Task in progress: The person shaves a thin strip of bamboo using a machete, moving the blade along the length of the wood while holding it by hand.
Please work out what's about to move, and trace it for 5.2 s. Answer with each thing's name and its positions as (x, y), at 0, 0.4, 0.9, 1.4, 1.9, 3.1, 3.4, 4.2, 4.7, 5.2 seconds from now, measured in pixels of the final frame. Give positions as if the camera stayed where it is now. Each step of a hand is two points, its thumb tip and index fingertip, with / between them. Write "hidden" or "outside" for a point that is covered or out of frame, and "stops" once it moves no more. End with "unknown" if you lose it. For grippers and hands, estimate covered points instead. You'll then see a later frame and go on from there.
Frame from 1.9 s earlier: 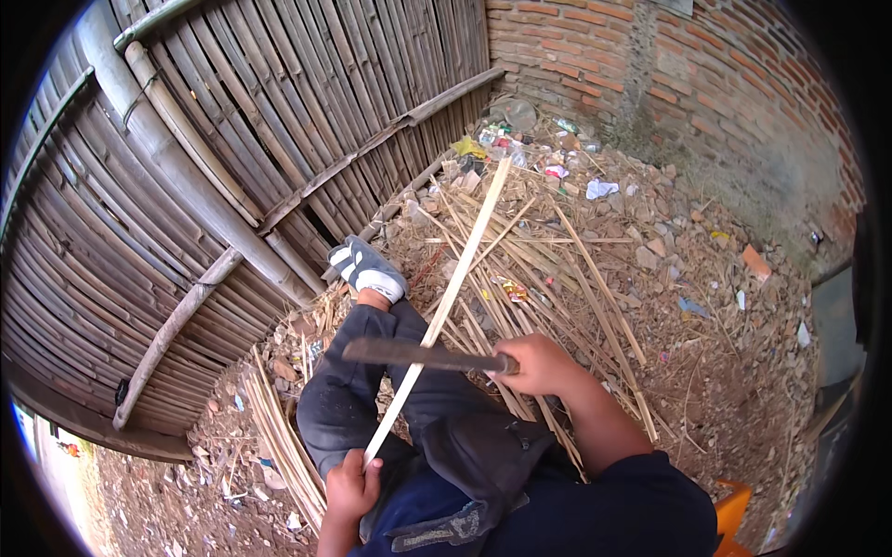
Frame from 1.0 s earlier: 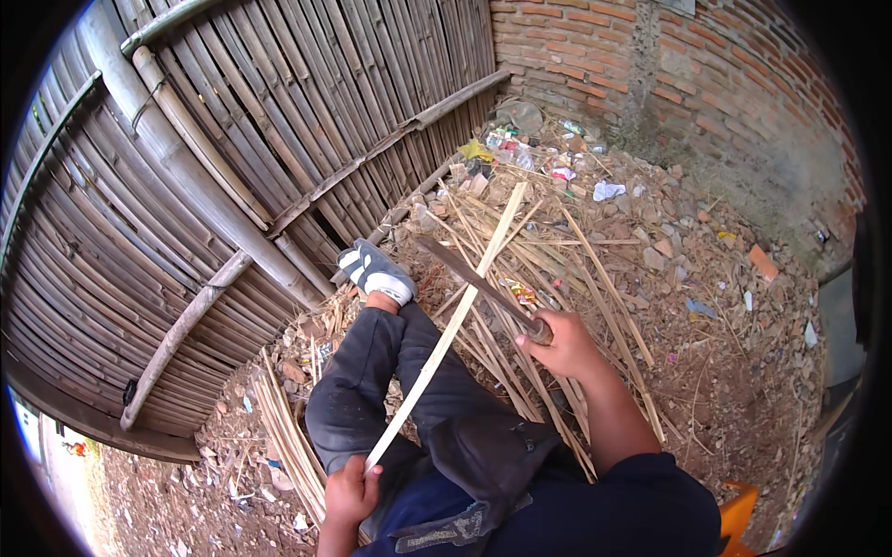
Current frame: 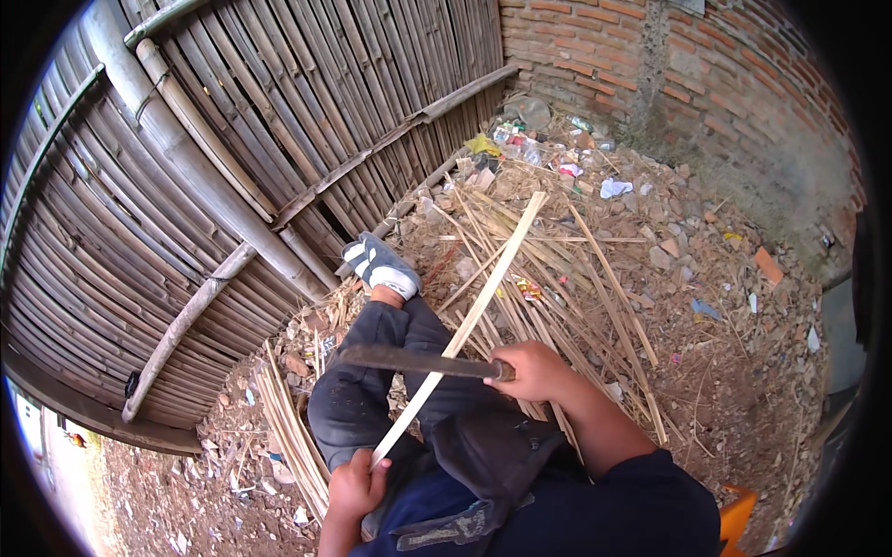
machete: (425, 363) (426, 368) (443, 337) (443, 339) (421, 377) (470, 293) (427, 365) (455, 303) (513, 248) (517, 235)
right hand: (489, 383)/(499, 369) (484, 390)/(493, 376) (493, 376)/(505, 362) (497, 376)/(508, 363) (485, 395)/(494, 382) (514, 344)/(528, 336) (506, 368)/(512, 357) (516, 346)/(529, 337) (535, 321)/(549, 317) (537, 315)/(551, 312)

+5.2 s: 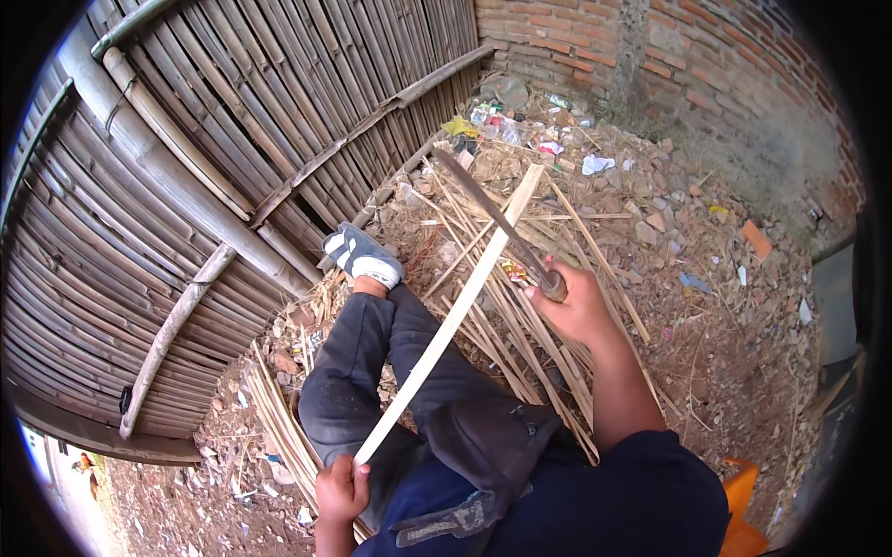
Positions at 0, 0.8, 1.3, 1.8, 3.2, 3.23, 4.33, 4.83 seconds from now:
machete: (496, 216) (436, 312) (506, 219) (441, 298) (413, 363) (414, 358) (419, 375) (416, 380)
long pale bamboo strip: (461, 306) (465, 288) (468, 299) (445, 293) (452, 297) (453, 297) (462, 299) (460, 293)
left hand: (367, 463)/(356, 467) (381, 456)/(372, 459) (375, 462)/(365, 465) (369, 458)/(359, 461) (380, 456)/(370, 460) (380, 455)/(371, 460) (385, 454)/(375, 459) (387, 454)/(379, 458)
right hand: (522, 297)/(537, 294) (496, 347)/(505, 334) (516, 305)/(530, 299) (498, 339)/(512, 328) (479, 376)/(488, 362) (479, 374)/(488, 359) (485, 384)/(493, 369) (486, 384)/(494, 368)

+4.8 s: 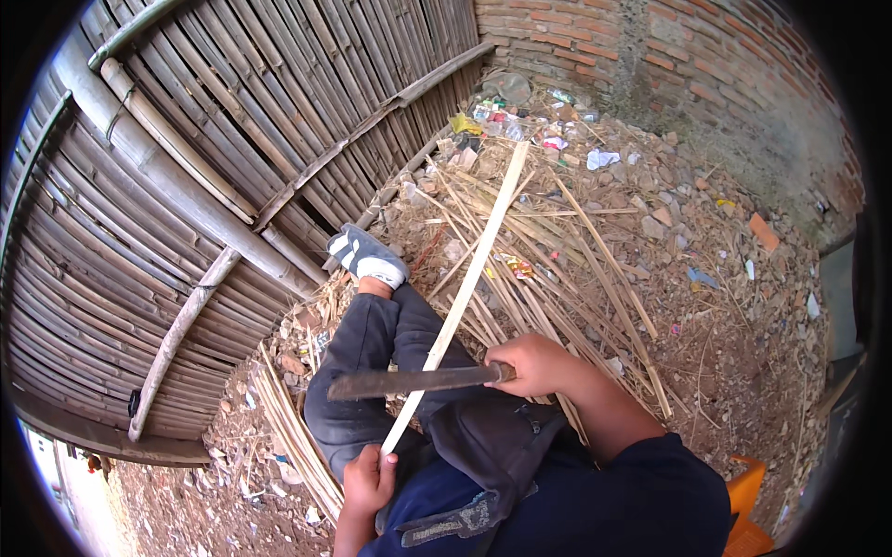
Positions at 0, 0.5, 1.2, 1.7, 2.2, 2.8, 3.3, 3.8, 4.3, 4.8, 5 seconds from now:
machete: (420, 380) (423, 362) (416, 398) (418, 388) (419, 373) (420, 386) (418, 387) (420, 386) (430, 353) (418, 358) (416, 370)
long pale bamboo strip: (464, 292) (466, 295) (470, 296) (468, 296) (462, 296) (463, 298) (462, 296) (464, 293) (443, 290) (451, 289) (456, 288)

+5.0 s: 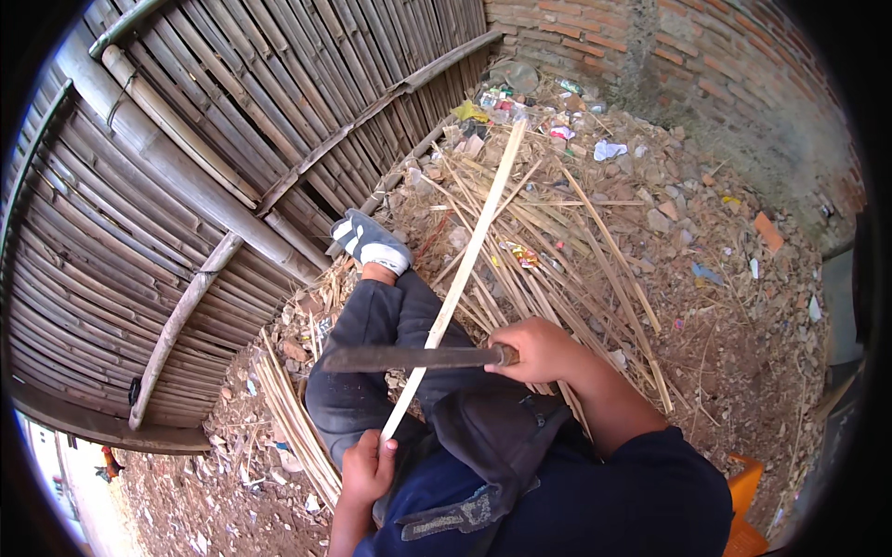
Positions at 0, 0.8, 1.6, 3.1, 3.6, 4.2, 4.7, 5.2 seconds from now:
machete: (420, 358) (415, 378) (415, 361) (419, 364) (417, 349) (412, 371) (422, 342) (419, 334)
long pale bamboo strip: (461, 276) (463, 275) (453, 278) (454, 279) (450, 270) (456, 269) (441, 263) (434, 263)

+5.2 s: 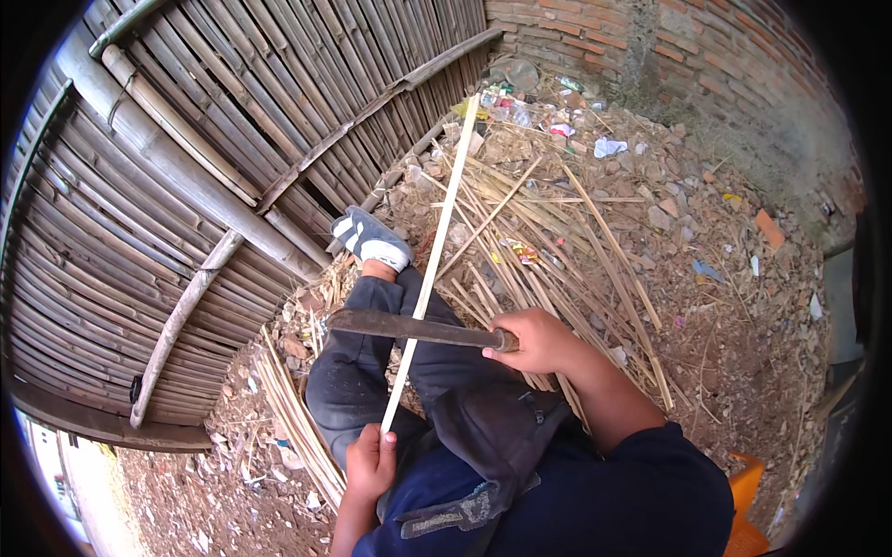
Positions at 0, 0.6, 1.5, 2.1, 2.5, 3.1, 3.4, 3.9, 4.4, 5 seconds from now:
machete: (420, 330) (410, 379) (412, 371) (413, 373) (415, 373) (415, 376) (422, 353) (411, 373) (424, 334) (409, 380)
long pale bamboo strip: (435, 259) (456, 262) (455, 266) (456, 271) (459, 274) (468, 276) (473, 281) (468, 277) (449, 272) (474, 270)
right hand: (487, 358)/(497, 341) (479, 381)/(486, 364) (481, 380)/(486, 362) (481, 384)/(488, 368) (482, 384)/(489, 368) (485, 383)/(492, 367) (491, 366)/(499, 349) (483, 379)/(490, 362) (489, 361)/(499, 342) (479, 386)/(486, 367)

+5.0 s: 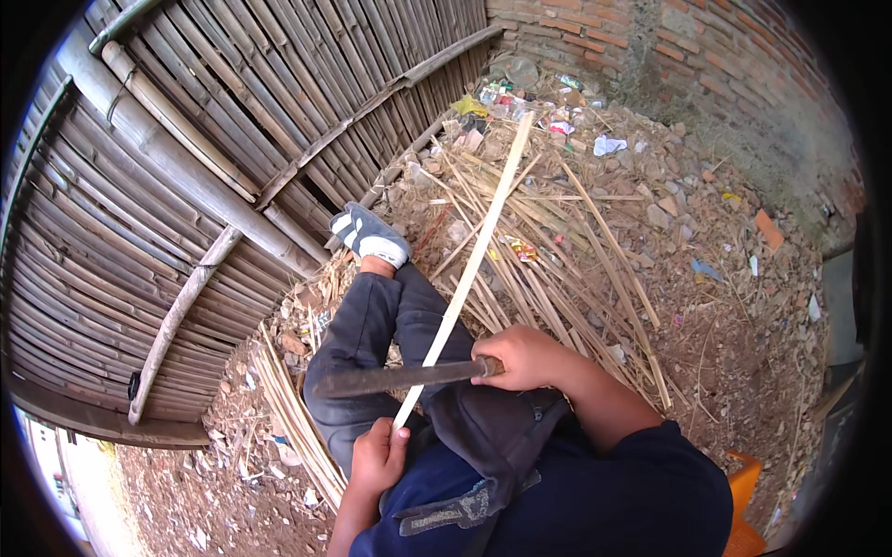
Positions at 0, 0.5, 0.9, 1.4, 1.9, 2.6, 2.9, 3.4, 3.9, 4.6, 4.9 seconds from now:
machete: (407, 376) (411, 372) (412, 364) (414, 365) (417, 358) (413, 364) (416, 365) stops

